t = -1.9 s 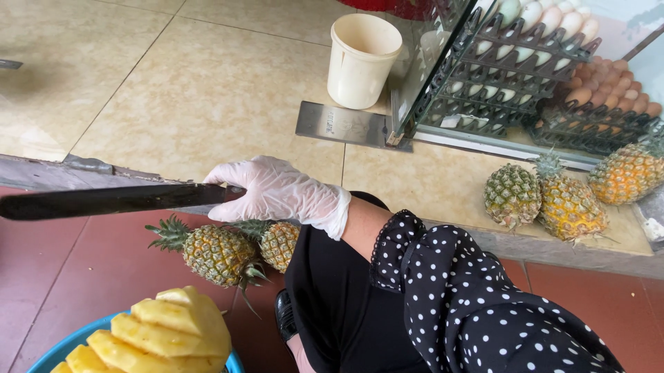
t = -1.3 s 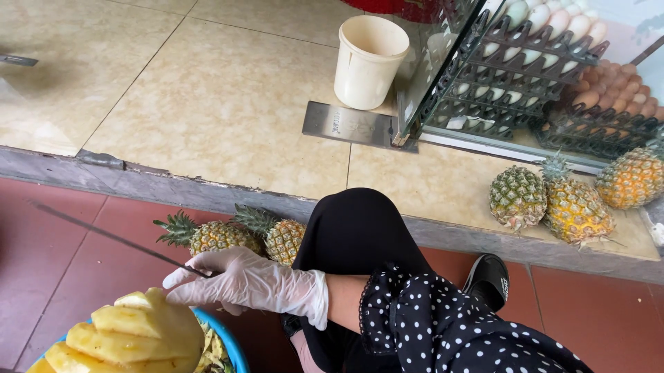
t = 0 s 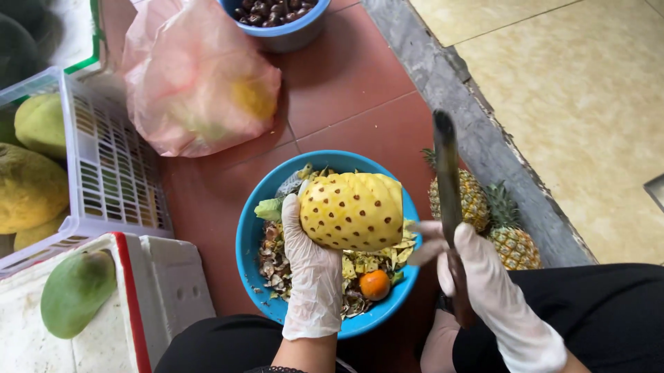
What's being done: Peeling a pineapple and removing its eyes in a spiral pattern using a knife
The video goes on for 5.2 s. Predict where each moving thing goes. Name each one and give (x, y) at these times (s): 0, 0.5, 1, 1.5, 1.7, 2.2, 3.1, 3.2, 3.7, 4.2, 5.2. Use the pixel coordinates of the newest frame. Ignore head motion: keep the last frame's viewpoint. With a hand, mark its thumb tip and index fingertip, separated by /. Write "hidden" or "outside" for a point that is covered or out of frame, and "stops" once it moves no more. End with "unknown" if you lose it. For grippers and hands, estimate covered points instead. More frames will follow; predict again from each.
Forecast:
peeled pineapple: (349, 211) (333, 208) (328, 206) (330, 212) (325, 210) (328, 212) (326, 210) (324, 209) (330, 212) (340, 216) (357, 228)
dark-bladed knife: (450, 212) (393, 251) (383, 250) (373, 251) (396, 247) (394, 244) (422, 236) (407, 260) (402, 264) (415, 251) (411, 257)
left hand: (291, 198)/(307, 182) (275, 206)/(283, 189) (269, 209)/(274, 185) (268, 210)/(273, 184) (268, 208)/(275, 190) (271, 206)/(281, 186) (270, 206)/(276, 186) (269, 208)/(277, 189) (278, 199)/(291, 185) (290, 193)/(308, 185) (308, 192)/(326, 188)
right hand: (458, 227)/(411, 230) (403, 277)/(409, 287) (393, 275)/(393, 282) (383, 277)/(375, 265) (413, 275)/(384, 305) (416, 263)/(380, 310) (439, 267)/(406, 292) (427, 291)/(414, 296) (416, 289)/(420, 289) (445, 276)/(420, 307) (433, 277)/(413, 311)

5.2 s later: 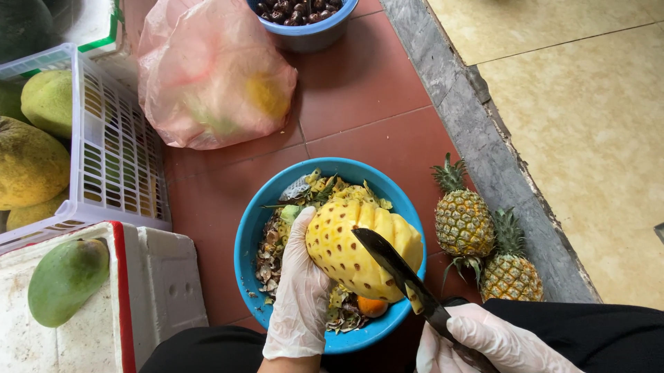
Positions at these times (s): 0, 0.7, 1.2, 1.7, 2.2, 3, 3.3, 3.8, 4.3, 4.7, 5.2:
peeled pineapple: (361, 248) (336, 222) (333, 224) (336, 223) (344, 221) (344, 228) (348, 228) (351, 226) (355, 226) (339, 218) (342, 218)
dark-bladed knife: (420, 291) (386, 289) (378, 282) (380, 281) (376, 265) (399, 266) (397, 265) (400, 263) (401, 251) (388, 283) (375, 279)
left hand: (314, 206)/(332, 202) (276, 217)/(273, 200) (272, 222)/(273, 202) (277, 222)/(278, 199) (284, 227)/(281, 195) (279, 211)/(281, 193) (287, 216)/(287, 197) (288, 220)/(290, 196) (306, 224)/(300, 194) (290, 220)/(280, 192) (290, 226)/(282, 193)
right hand: (443, 317)/(418, 350) (398, 321)/(398, 329) (388, 310)/(381, 314) (388, 308)/(385, 313) (385, 294)/(385, 309) (423, 291)/(390, 323) (418, 289)/(383, 323) (419, 288)/(378, 323) (423, 271)/(381, 310) (410, 308)/(388, 324) (387, 310)/(381, 326)

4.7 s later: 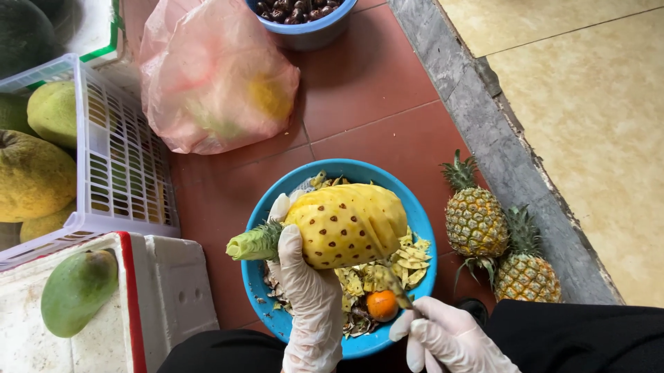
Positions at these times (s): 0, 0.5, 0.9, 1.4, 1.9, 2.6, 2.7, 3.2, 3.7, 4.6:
peeled pineapple: (343, 226) (347, 227) (364, 231) (350, 230) (351, 229) (373, 232) (370, 235) (355, 226) stops
dark-bladed knife: (397, 291) (383, 287) (374, 274) (403, 278) (395, 274) (405, 265) (401, 261) (408, 281) (379, 289) (400, 270)
left hand: (294, 231)/(283, 201) (293, 237)/(284, 202) (310, 251)/(299, 206) (297, 240)/(290, 202) (294, 234)/(288, 200) (320, 238)/(316, 202) (322, 242)/(328, 205) (309, 233)/(296, 197) (313, 231)/(304, 198) (307, 229)/(293, 202)
right hand: (420, 318)/(398, 333) (396, 320)/(391, 335) (398, 320)/(371, 316) (429, 315)/(403, 346) (421, 304)/(385, 356) (430, 286)/(386, 338) (425, 279)/(382, 293) (426, 306)/(403, 327) (393, 322)/(400, 334) (424, 291)/(387, 349)

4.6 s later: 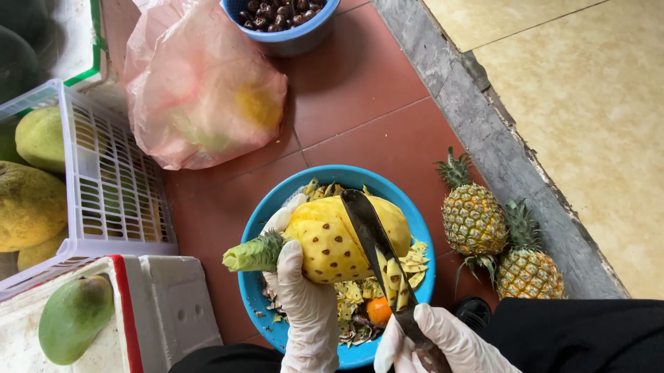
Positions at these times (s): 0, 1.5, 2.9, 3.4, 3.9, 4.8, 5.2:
peeled pineapple: (344, 238) (291, 188) (302, 192) (304, 196) (305, 197) (303, 187) (300, 180)
dark-bladed knife: (393, 280) (378, 215) (327, 234) (343, 241) (342, 241) (338, 231) (333, 231)
left hand: (295, 245)/(280, 216) (257, 181)/(234, 153) (291, 194)/(246, 165) (270, 196)/(242, 177) (271, 197)/(246, 176) (251, 181)/(242, 174) (244, 179)/(236, 174)
right hand: (418, 301)/(383, 363) (387, 208)/(349, 265) (336, 251)/(328, 289) (360, 235)/(334, 306) (360, 236)/(333, 305) (338, 254)/(348, 273) (329, 249)/(337, 257)

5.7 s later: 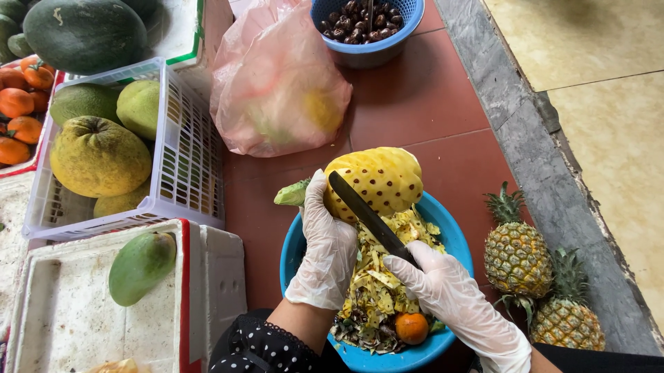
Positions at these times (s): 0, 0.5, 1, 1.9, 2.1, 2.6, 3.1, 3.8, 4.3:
dark-bladed knife: (389, 238) (390, 236) (391, 234) (406, 241) (404, 241) (405, 242) (403, 223) (410, 247) (409, 246)
left hand: (319, 173)/(317, 179) (326, 182)/(316, 173) (327, 179)/(316, 166) (327, 175)/(317, 168) (327, 175)/(318, 168) (333, 179)/(322, 172) (352, 183)/(337, 166) (329, 180)/(326, 168) (332, 182)/(329, 171)
right hand: (388, 259)/(389, 254) (392, 258)/(399, 250) (393, 253)/(406, 271) (415, 234)/(388, 284) (414, 233)/(387, 283) (414, 234)/(385, 283) (409, 210)/(378, 259) (412, 272)/(423, 287) (410, 267)/(426, 287)

